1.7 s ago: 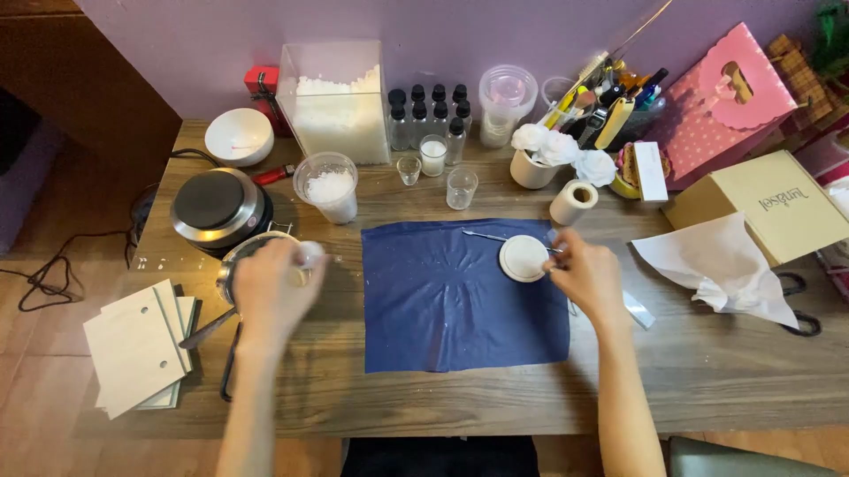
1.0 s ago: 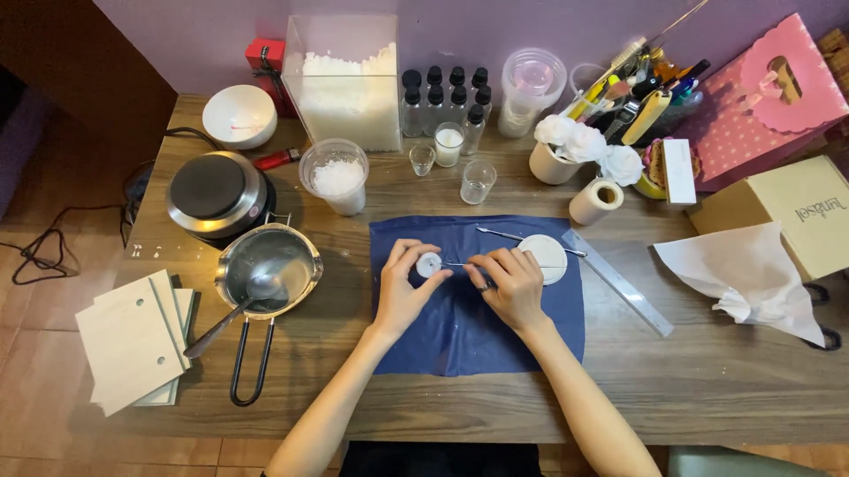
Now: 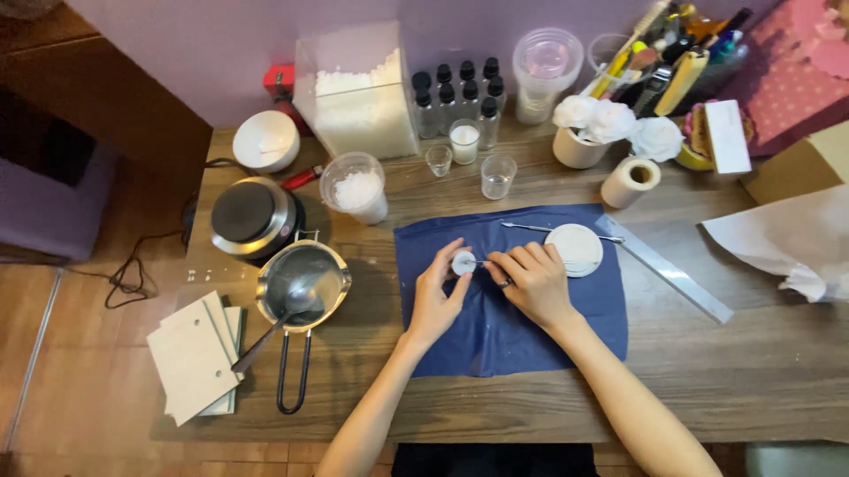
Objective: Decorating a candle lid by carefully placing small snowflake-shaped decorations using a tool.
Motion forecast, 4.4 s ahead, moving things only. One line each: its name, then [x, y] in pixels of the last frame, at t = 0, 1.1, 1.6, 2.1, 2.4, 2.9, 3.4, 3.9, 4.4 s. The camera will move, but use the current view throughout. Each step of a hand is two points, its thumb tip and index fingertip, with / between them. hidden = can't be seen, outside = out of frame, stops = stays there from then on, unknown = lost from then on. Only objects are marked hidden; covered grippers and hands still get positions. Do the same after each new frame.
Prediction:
thin metal carving tool: [532, 268] [528, 269] [528, 269] [528, 269] [528, 269] [529, 270] [533, 274] [524, 279] [523, 288]
left hand: [469, 274]/[463, 239] [308, 364]/[272, 324] unknown

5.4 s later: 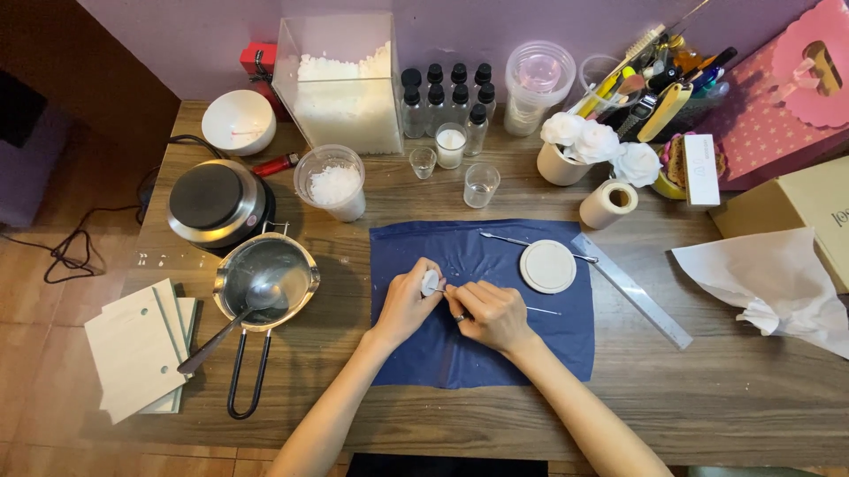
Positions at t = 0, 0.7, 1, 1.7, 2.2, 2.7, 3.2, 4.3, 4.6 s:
thin metal carving tool: [499, 301] [502, 289] [506, 290] [500, 298] [504, 290] [503, 294] [505, 290] [526, 281] [532, 281]
right hand: [451, 292]/[462, 305] [459, 283]/[451, 284] [454, 284]/[454, 288] [451, 288]/[457, 307] [454, 281]/[457, 292] [453, 282]/[459, 295] [450, 282]/[456, 290] [466, 277]/[488, 282] [462, 284]/[494, 288]

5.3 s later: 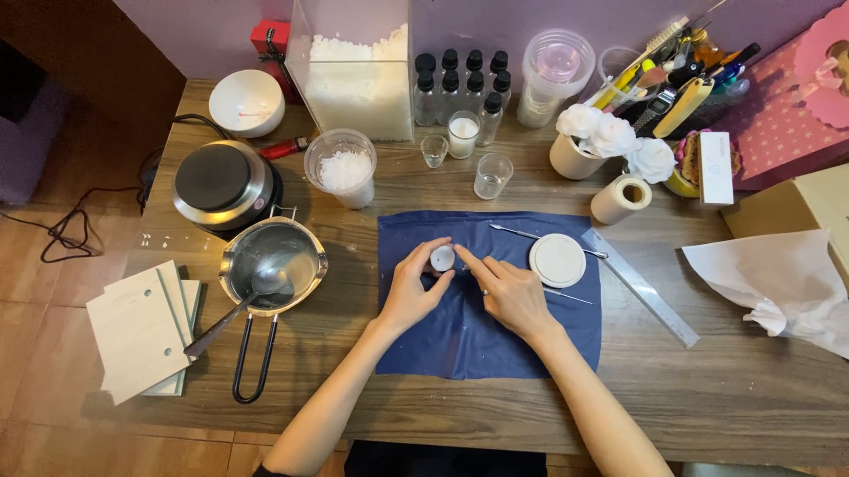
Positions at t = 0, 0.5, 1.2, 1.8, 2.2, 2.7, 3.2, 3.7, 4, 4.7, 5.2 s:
small white candle: [442, 260] [445, 267] [438, 262] [442, 265] [442, 275] [444, 269] [438, 269] [442, 262] [440, 265] [442, 264] [441, 278]
thin metal carving tool: [525, 285] [516, 291] [515, 292] [506, 289] [510, 285] [517, 283] [520, 286] [529, 285] [530, 284] [522, 284] [512, 287]
left hand: [451, 270]/[451, 238] [460, 278]/[450, 252] [451, 271]/[448, 249] [450, 278]/[448, 250] [453, 284]/[448, 264] [453, 281]/[456, 257] [454, 275]/[443, 251] [457, 272]/[454, 247] [456, 271]/[455, 251] [457, 278]/[447, 253] [439, 265]/[445, 291]
right hand: [483, 271]/[463, 257] [476, 272]/[466, 268] [470, 277]/[462, 270] [468, 280]/[462, 275] [473, 280]/[461, 272] [477, 278]/[468, 274] [477, 276]/[479, 275] [477, 279]/[493, 285] [475, 278]/[493, 282] [475, 272]/[480, 271] [475, 277]/[464, 273]

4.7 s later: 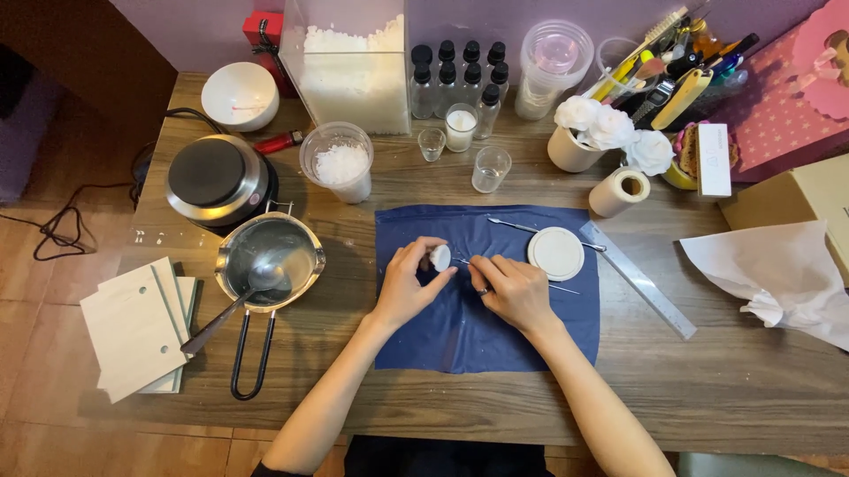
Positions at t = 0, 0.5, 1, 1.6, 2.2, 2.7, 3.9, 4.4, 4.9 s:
small white candle: [439, 258] [438, 271] [429, 274] [434, 273] [434, 267] [436, 267] [445, 265] [437, 281] [437, 280]
thin metal carving tool: [520, 277] [510, 280] [498, 287] [500, 292] [505, 288] [506, 290] [511, 274] [509, 282] [504, 285]
left hand: [455, 271]/[444, 246] [437, 259]/[443, 285] [419, 246]/[433, 290] [425, 248]/[435, 289] [422, 242]/[442, 277] [426, 245]/[447, 270] [462, 288]/[456, 259] [456, 282]/[439, 278] [451, 284]/[441, 281]
right hand: [472, 265]/[477, 265] [473, 270]/[462, 267] [466, 280]/[447, 272] [468, 286]/[452, 276] [468, 273]/[457, 273] [473, 274]/[456, 265] [470, 265]/[464, 265] [466, 274]/[454, 268] [468, 277]/[459, 274]

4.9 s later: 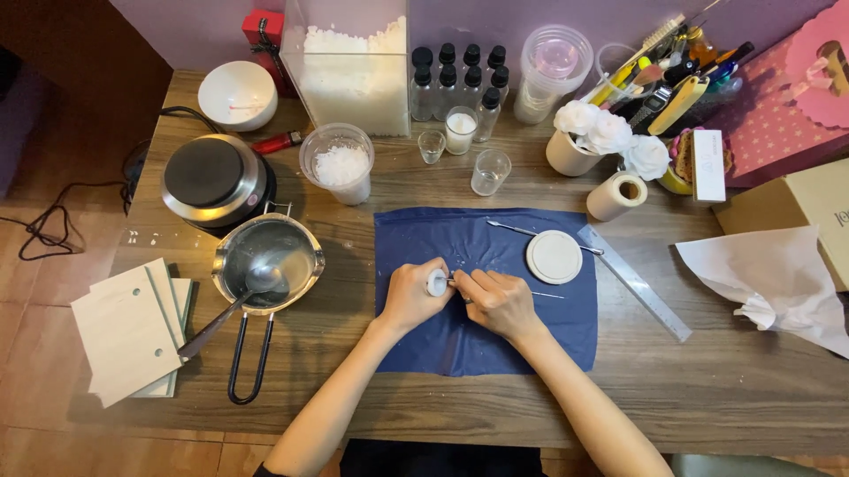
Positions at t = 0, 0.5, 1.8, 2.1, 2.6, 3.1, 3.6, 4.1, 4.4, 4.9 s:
thin metal carving tool: [503, 288] [510, 285] [507, 293] [510, 282] [507, 279] [506, 282] [500, 288] [498, 289] [512, 277] [526, 275]
right hand: [467, 280]/[458, 277] [462, 279]/[464, 278] [462, 290]/[471, 301] [467, 275]/[475, 284] [458, 275]/[469, 282] [456, 277]/[468, 287] [452, 282]/[464, 294] [452, 283]/[461, 297] [465, 272]/[489, 284] [466, 280]/[497, 278]

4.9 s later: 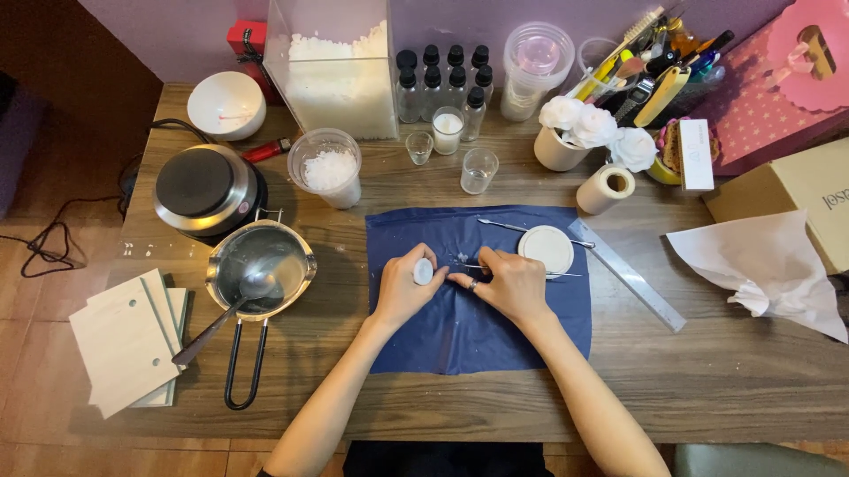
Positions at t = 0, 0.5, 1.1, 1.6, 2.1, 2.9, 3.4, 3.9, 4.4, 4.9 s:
thin metal carving tool: [517, 270] [501, 274] [497, 280] [492, 284] [497, 273] [491, 285] [509, 274] [521, 271] [504, 278] [501, 273]
right hand: [458, 278]/[489, 275] [454, 271]/[460, 275] [448, 275]/[459, 286] [446, 281]/[455, 291] [451, 265]/[458, 271] [443, 280]/[454, 289] [456, 272]/[482, 279] [474, 277]/[493, 284] [450, 285]/[470, 283] [453, 268]/[462, 273]

